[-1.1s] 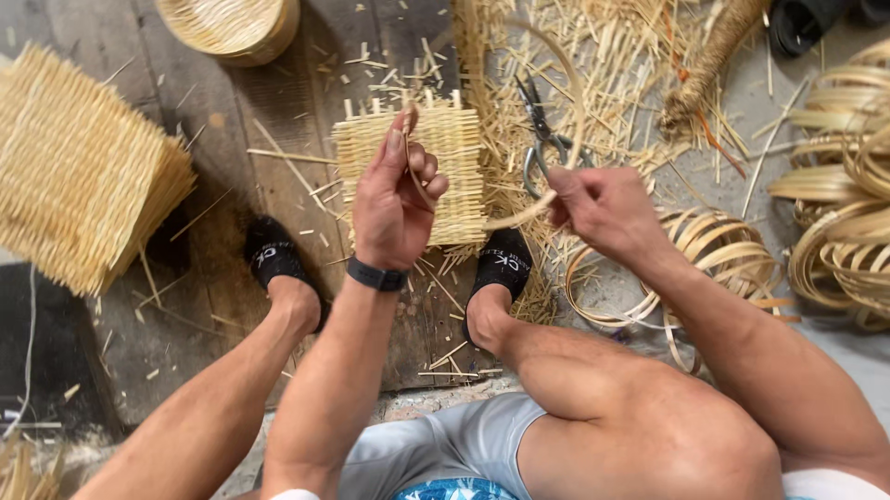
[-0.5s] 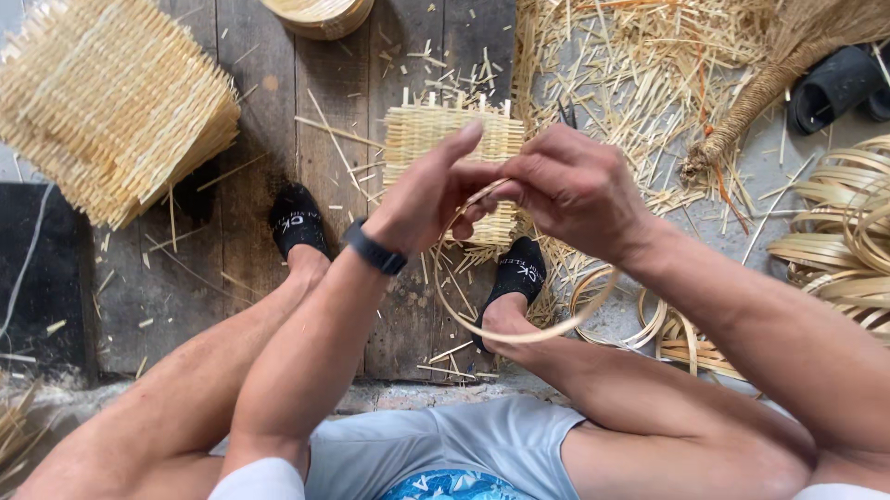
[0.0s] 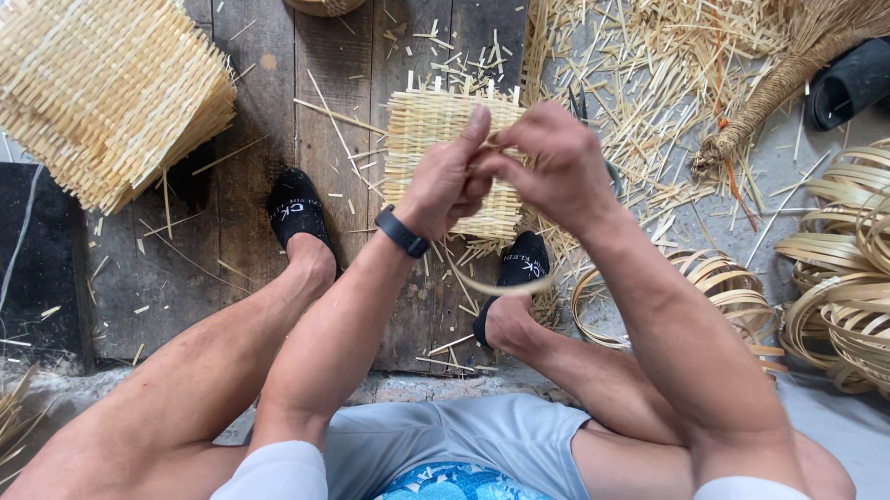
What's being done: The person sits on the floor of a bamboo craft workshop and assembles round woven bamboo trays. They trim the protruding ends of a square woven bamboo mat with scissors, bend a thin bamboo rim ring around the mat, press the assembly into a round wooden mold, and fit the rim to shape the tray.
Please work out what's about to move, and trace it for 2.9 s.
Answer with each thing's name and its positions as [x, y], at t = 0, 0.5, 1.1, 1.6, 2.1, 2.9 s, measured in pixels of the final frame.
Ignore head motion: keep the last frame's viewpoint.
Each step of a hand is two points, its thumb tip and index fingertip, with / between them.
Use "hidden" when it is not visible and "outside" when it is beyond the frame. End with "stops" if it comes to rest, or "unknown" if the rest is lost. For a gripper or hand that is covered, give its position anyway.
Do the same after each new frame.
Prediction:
thin bamboo rim ring: [501, 222] [476, 175] [456, 167] [453, 170] [455, 171] [465, 166]
left hand: [457, 104]/[472, 158] [417, 104]/[414, 133] [404, 154]/[400, 140] [402, 161]/[394, 153] [404, 165]/[396, 160] [459, 116]/[461, 108]
right hand: [500, 148]/[506, 124] [553, 118]/[538, 152] [506, 164]/[510, 154] [505, 165]/[508, 157] [506, 161]/[510, 154] [423, 229]/[432, 167]

